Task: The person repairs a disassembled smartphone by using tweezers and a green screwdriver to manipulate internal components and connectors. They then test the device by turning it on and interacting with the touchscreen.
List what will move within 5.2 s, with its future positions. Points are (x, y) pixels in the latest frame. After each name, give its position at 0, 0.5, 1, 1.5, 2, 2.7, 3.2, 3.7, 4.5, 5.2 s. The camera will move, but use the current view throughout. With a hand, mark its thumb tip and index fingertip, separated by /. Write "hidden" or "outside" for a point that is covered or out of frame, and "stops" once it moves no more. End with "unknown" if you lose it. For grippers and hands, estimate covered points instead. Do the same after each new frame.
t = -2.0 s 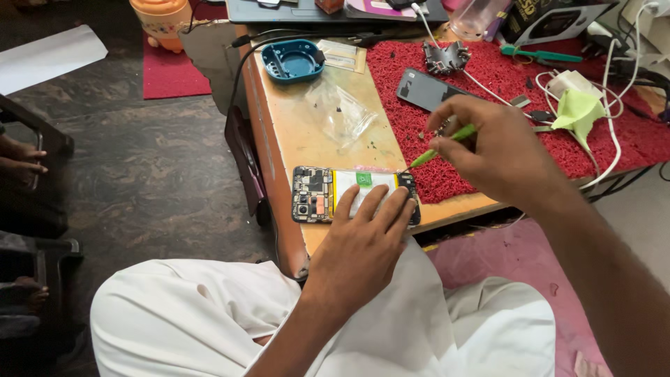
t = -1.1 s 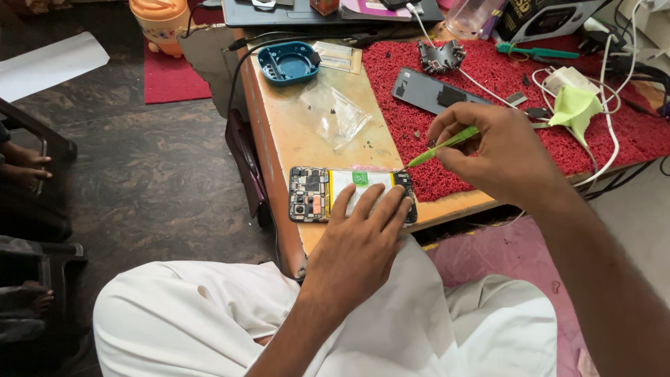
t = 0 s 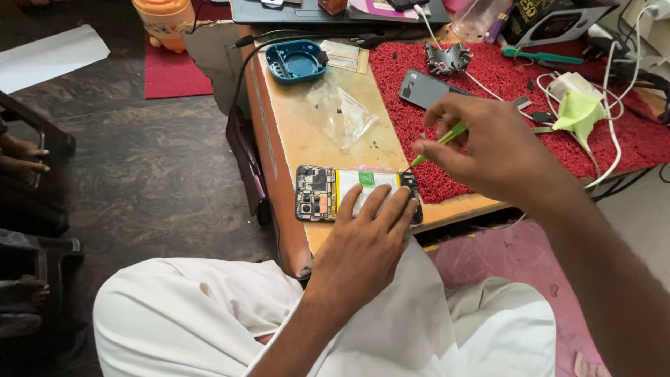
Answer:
green screwdriver: (440, 142) (440, 144) (462, 139) (497, 128) stops
metal tweezers: (542, 130) (542, 130) (542, 130) (542, 130) (521, 131) (531, 131) (531, 136) (583, 143) (442, 295) (377, 301)
left hand: (404, 240)/(409, 199) (405, 241)/(409, 199) (405, 241)/(410, 198) (399, 250)/(409, 199) (396, 247)/(408, 199) (396, 246)/(408, 198) (398, 247)/(408, 199) (405, 251)/(411, 203) (404, 306)/(410, 279) (364, 309)/(385, 319)
right hand: (422, 148)/(432, 127) (434, 146)/(434, 133) (461, 140)/(465, 132) (528, 111)/(526, 106) (523, 148)/(524, 134) (526, 149)/(512, 131) (519, 150)/(510, 135) (536, 150)/(529, 136) (442, 300)/(435, 279) (506, 294)/(513, 278)

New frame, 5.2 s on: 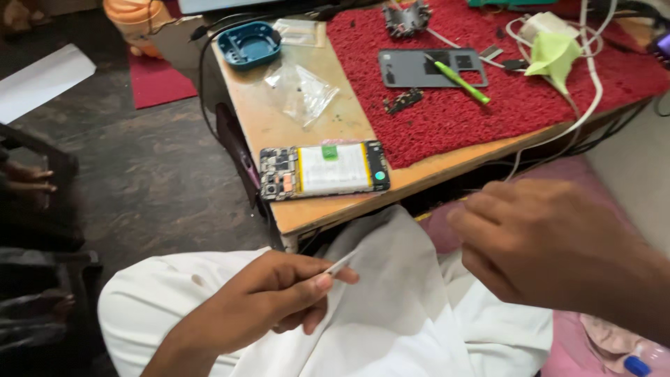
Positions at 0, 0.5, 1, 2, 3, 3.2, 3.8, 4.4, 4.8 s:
metal tweezers: (333, 269) (371, 289) (333, 273) (363, 292) (375, 300) (382, 277) (423, 183) (406, 151) (404, 150)
left hand: (327, 280)/(353, 287) (362, 295)/(385, 312) (322, 279)/(348, 302) (353, 293)/(381, 318) (370, 309)/(386, 316) (376, 282)/(399, 282) (401, 214)/(391, 176) (382, 202)/(375, 170) (378, 204)/(374, 170)
right hand: (469, 249)/(475, 233) (408, 299)/(420, 280) (484, 235)/(484, 222) (430, 249)/(428, 237) (448, 251)/(440, 255) (454, 239)/(453, 239) (424, 202)/(426, 175) (402, 157)/(401, 142) (401, 156)/(399, 142)

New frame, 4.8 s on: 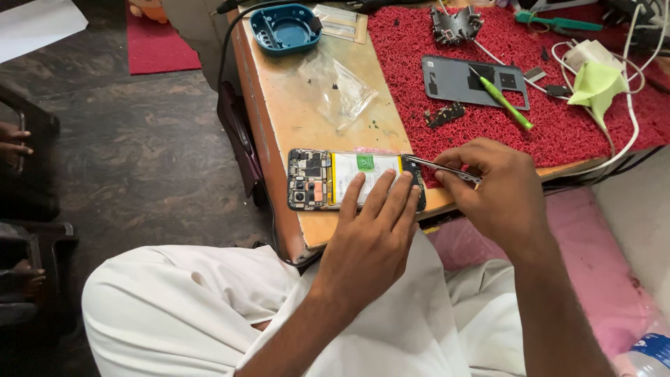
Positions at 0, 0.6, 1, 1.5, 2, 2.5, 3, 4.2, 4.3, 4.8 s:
metal tweezers: (448, 170) (445, 165) (434, 161) (443, 170) (443, 174) (444, 173) (445, 167) (443, 171) stops
left hand: (413, 225)/(412, 187) (406, 226)/(412, 187) (410, 226)/(411, 187) (409, 228)/(411, 187) (403, 230)/(409, 185) (415, 216)/(407, 180) (409, 214)/(406, 182) (399, 216)/(404, 177) stops

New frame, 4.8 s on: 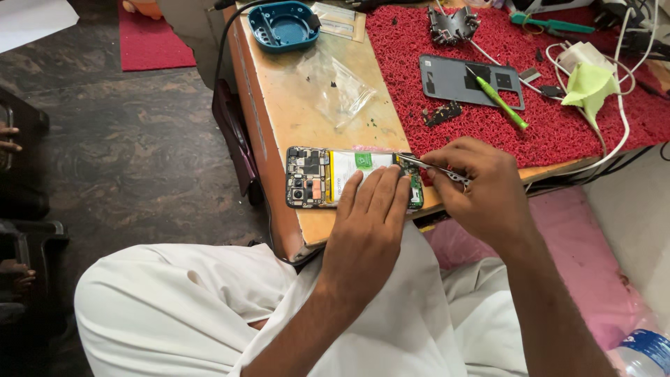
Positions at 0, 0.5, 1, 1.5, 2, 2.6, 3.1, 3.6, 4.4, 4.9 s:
metal tweezers: (440, 171) (440, 170) (435, 172) (430, 170) (439, 176) (422, 144) (415, 140) (469, 135) (491, 123) (548, 142)
black tapered speaker module: (407, 173) (407, 173) (407, 173) (407, 173) (407, 175) (403, 181) (395, 175) (395, 176) (405, 51) (407, 59)
left hand: (397, 214)/(402, 175) (402, 214)/(403, 177) (400, 214)/(405, 175) (399, 215)/(404, 175) (401, 201)/(406, 174) (398, 196)/(391, 170) (372, 171)/(363, 147) (373, 170)/(367, 147) (400, 23)/(403, 28) (384, 68)/(375, 49)
right hand: (433, 172)/(425, 157) (431, 172)/(425, 158) (427, 173)/(421, 160) (430, 173)/(424, 160) (432, 174)/(431, 160) (415, 149)/(412, 139) (423, 151)/(406, 131) (464, 136)/(463, 116) (515, 149)/(497, 125) (547, 139)/(564, 121)

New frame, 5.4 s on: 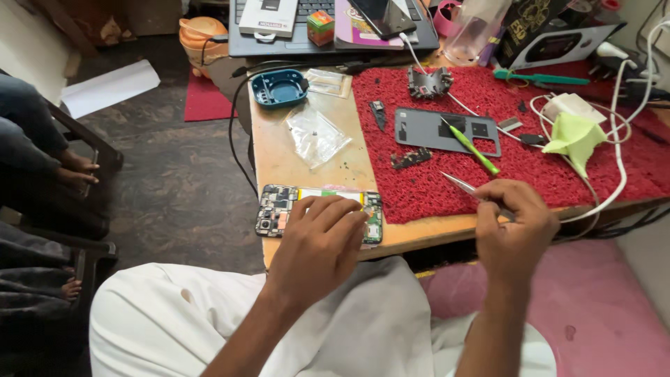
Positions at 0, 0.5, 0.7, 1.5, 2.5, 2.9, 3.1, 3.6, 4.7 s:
flat black phone component: (532, 138) (532, 138) (532, 138) (525, 138) (376, 221) (370, 229) (369, 221) stops
left hand: (361, 229)/(361, 214) (354, 229)/(352, 215) (354, 229)/(352, 215) (354, 235)/(354, 221) (348, 231)/(348, 212) (352, 231)/(350, 216) (352, 234)/(350, 219) (355, 248)/(358, 228) (351, 253)/(366, 225)
right hand: (493, 195)/(483, 188) (487, 202)/(492, 183) (478, 202)/(483, 190) (519, 143)/(533, 123) (388, 236)/(375, 207) (387, 243)/(369, 218) (377, 244)/(373, 227) (377, 246)/(376, 228) (447, 168)/(450, 151)

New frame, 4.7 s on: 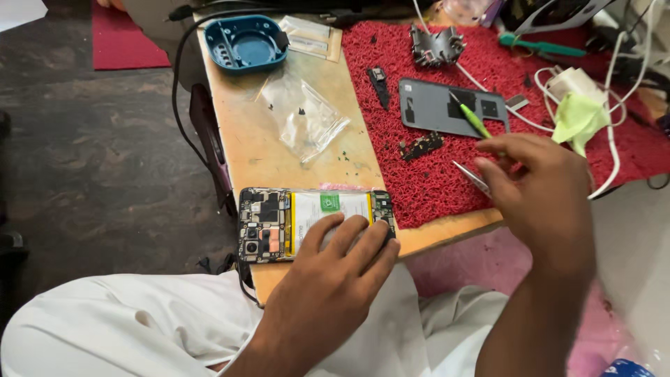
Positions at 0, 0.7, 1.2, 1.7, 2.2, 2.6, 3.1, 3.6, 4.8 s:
left hand: (374, 275)/(391, 240) (367, 282)/(384, 241) (366, 283)/(380, 241) (366, 282)/(375, 242) (365, 283)/(373, 244) stops
right hand: (478, 164)/(481, 143) (444, 148)/(435, 131) (397, 146)/(397, 134) (400, 188)/(393, 180) (379, 210)/(375, 197) (377, 205)/(379, 195) (382, 218)/(371, 202) (381, 216)/(373, 198) (379, 210)/(383, 199)

